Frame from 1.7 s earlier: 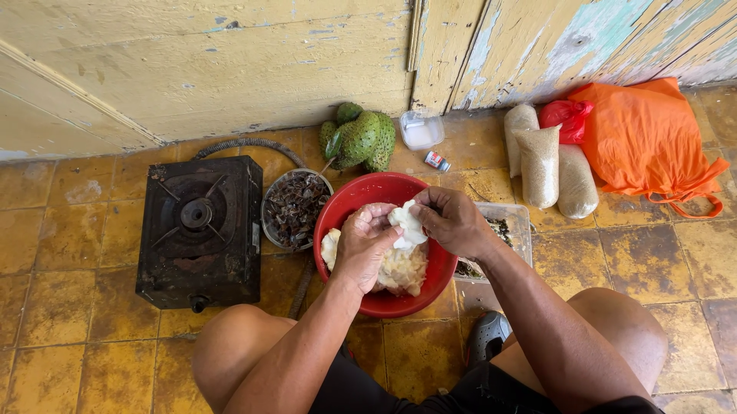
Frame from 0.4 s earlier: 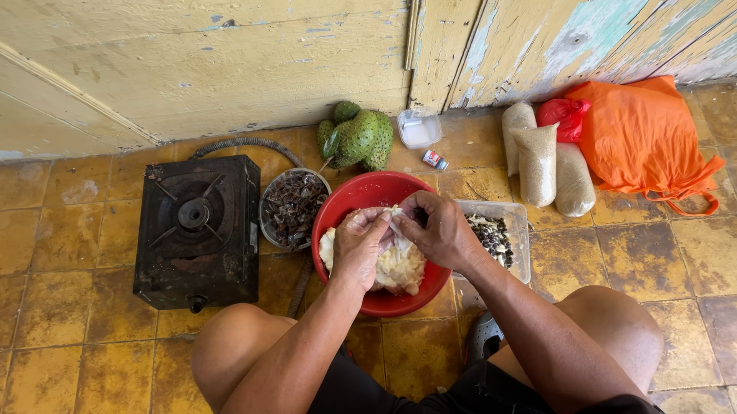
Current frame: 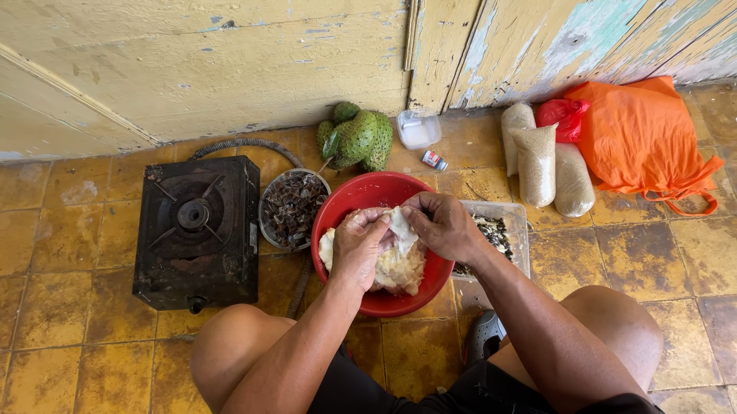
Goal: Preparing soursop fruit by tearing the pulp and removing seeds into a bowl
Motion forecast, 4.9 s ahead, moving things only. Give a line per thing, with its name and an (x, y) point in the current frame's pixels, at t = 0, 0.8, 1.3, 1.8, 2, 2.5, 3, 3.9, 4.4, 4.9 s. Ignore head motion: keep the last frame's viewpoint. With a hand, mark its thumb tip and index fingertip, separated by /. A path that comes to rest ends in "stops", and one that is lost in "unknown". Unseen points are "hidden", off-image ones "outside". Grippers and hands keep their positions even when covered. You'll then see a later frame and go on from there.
left hand: (389, 215)/(389, 211) (388, 213)/(388, 207) (395, 217)/(393, 215) (402, 223)/(394, 215) (398, 223)/(391, 215) (379, 207)/(379, 203) (333, 192)/(381, 193) (358, 193)/(384, 206) (355, 187)/(400, 212) (336, 184)/(378, 195)
right hand: (408, 211)/(400, 215) (408, 205)/(407, 206) (398, 224)/(400, 216) (404, 213)/(399, 214) (406, 214)/(399, 217) (416, 209)/(402, 211) (408, 226)/(399, 223) (483, 228)/(487, 222) (366, 236)/(361, 229) (387, 227)/(384, 223)

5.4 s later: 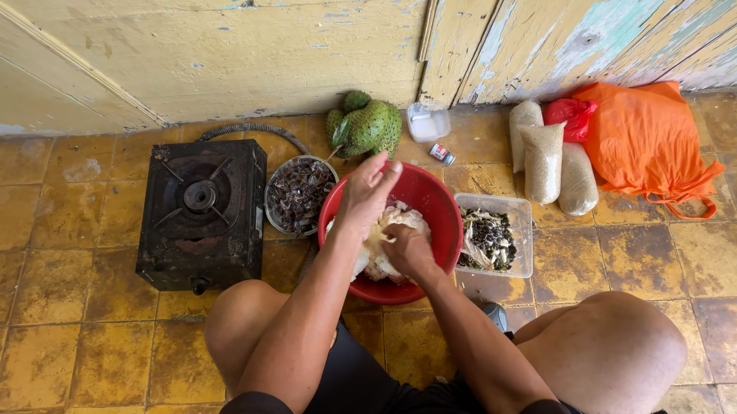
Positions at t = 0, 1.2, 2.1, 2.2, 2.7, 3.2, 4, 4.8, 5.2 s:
large white soursop pulp chunk: hidden (359, 261) (368, 271) (369, 270) (380, 264) (381, 257) (393, 243) (403, 210) (404, 210)
left hand: (400, 163)/(385, 153) (338, 144)/(354, 148) (332, 143)/(355, 149) (332, 142)/(355, 148) (328, 144)/(353, 149) (347, 158)/(359, 166) (394, 267)/(374, 231) (412, 242)/(383, 209) (417, 240)/(385, 207)
right hand: (383, 246)/(386, 233) (341, 244)/(343, 232) (373, 262)/(367, 252) (367, 252)/(361, 245) (381, 249)/(372, 245) (391, 239)/(378, 231) (398, 226)/(398, 219) (395, 223)/(406, 174) (413, 223)/(415, 169)

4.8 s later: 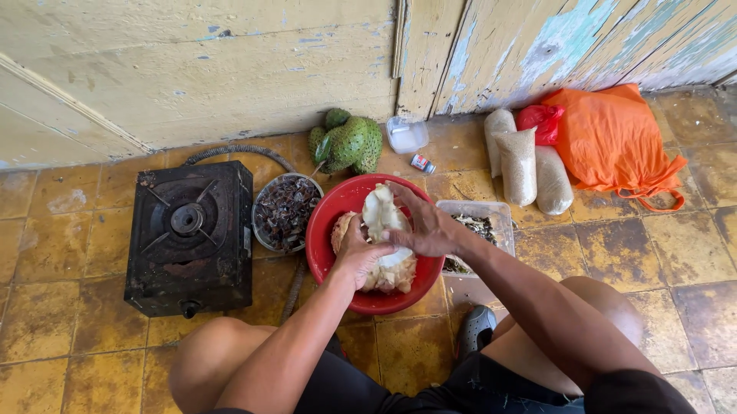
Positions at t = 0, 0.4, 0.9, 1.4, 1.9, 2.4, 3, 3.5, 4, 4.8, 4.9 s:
large white soursop pulp chunk: (385, 221) (384, 221) (384, 221) (386, 220) (389, 222) (395, 226) (393, 234) (393, 237) (390, 239) (383, 232) (382, 231)
left hand: (395, 251)/(365, 221) (398, 249)/(367, 219) (398, 257)/(374, 221) (392, 255)/(375, 225) (391, 256)/(376, 222) (392, 255)/(381, 217) (388, 255)/(364, 230) (387, 254)/(375, 209) (381, 253)/(374, 213) (374, 241)/(366, 205) (373, 238)/(363, 203)
right hand: (376, 234)/(384, 187) (392, 232)/(390, 181) (390, 230)/(386, 183) (394, 228)/(388, 182) (399, 227)/(392, 181) (404, 225)/(398, 186) (392, 239)/(391, 198) (389, 240)/(391, 204) (395, 238)/(393, 205) (398, 224)/(398, 210) (397, 222)/(398, 207)

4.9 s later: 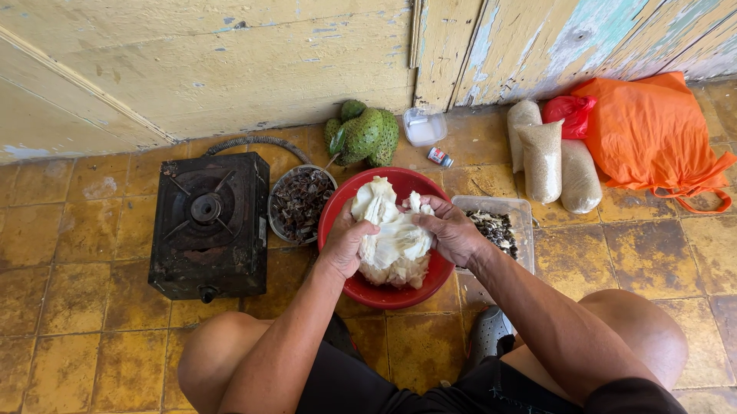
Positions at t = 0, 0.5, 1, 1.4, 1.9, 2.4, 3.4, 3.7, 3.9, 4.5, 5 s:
large white soursop pulp chunk: (390, 228) (384, 224) (421, 219) (417, 230) (418, 223) (407, 232) (394, 234) (393, 231) (394, 229) stops
torn white soursop pulp piece: hidden hidden (348, 220) (357, 243) (354, 236) (336, 233) stops
left hand: (381, 235)/(372, 198) (369, 218)/(353, 193) (357, 225)/(332, 209) (363, 249)/(337, 228) (363, 231)/(329, 224) (378, 205)/(403, 215) (407, 243)/(397, 223) (402, 241)/(389, 220) (404, 240)/(390, 217) (403, 243)/(391, 218) (397, 239)/(387, 216)
right hand: (406, 219)/(408, 204) (408, 211)/(408, 196) (418, 202)/(420, 189) (409, 210)/(411, 201) (442, 184)/(417, 193) (419, 206)/(412, 207) (409, 232)/(403, 214) (416, 237)/(415, 205) (419, 232)/(421, 215) (420, 231)/(419, 222) (412, 224)/(411, 214)

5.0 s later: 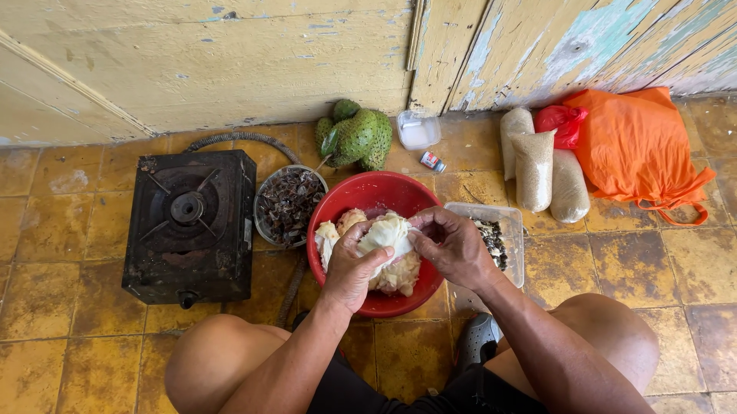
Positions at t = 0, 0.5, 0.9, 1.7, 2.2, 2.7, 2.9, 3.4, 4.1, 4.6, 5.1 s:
left hand: (393, 251)/(382, 226) (390, 244)/(383, 222) (388, 245)/(379, 224) (387, 236)/(380, 217) (391, 243)/(381, 223) (375, 232)/(370, 217) (378, 235)/(372, 218) (382, 241)/(374, 223) (383, 242)/(374, 223) (394, 252)/(385, 223) (385, 243)/(374, 222)
right hand: (409, 236)/(408, 226) (412, 228)/(410, 224) (400, 240)/(405, 227) (410, 228)/(410, 225) (401, 239)/(408, 226) (409, 228)/(400, 220) (396, 240)/(402, 228) (407, 232)/(405, 227) (408, 223)/(411, 222) (407, 236)/(406, 229) (398, 247)/(397, 243)

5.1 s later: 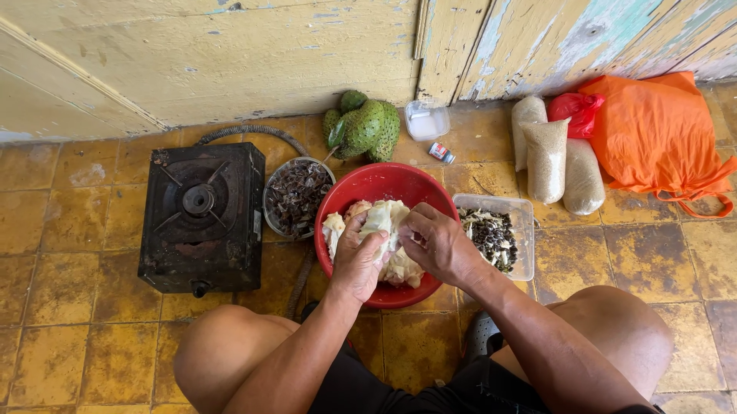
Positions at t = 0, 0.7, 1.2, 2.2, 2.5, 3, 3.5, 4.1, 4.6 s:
large white soursop pulp chunk: (385, 225) (387, 217) (393, 217) (393, 227) (401, 231) (398, 237) (398, 246) (397, 246) (400, 252)
left hand: (391, 234)/(381, 213) (395, 229)/(384, 206) (399, 222)/(390, 205) (390, 225)/(386, 208) (398, 222)/(398, 206) (391, 224)/(393, 215) (399, 232)/(400, 228) (405, 243)/(401, 229) (407, 257)/(406, 238)
right hand: (404, 238)/(403, 234) (402, 238)/(404, 226) (409, 232)/(410, 229) (414, 226)/(411, 215) (423, 228)/(416, 216) (419, 230)/(413, 227) (407, 243)/(399, 228) (411, 242)/(406, 236) (414, 239)/(409, 233)

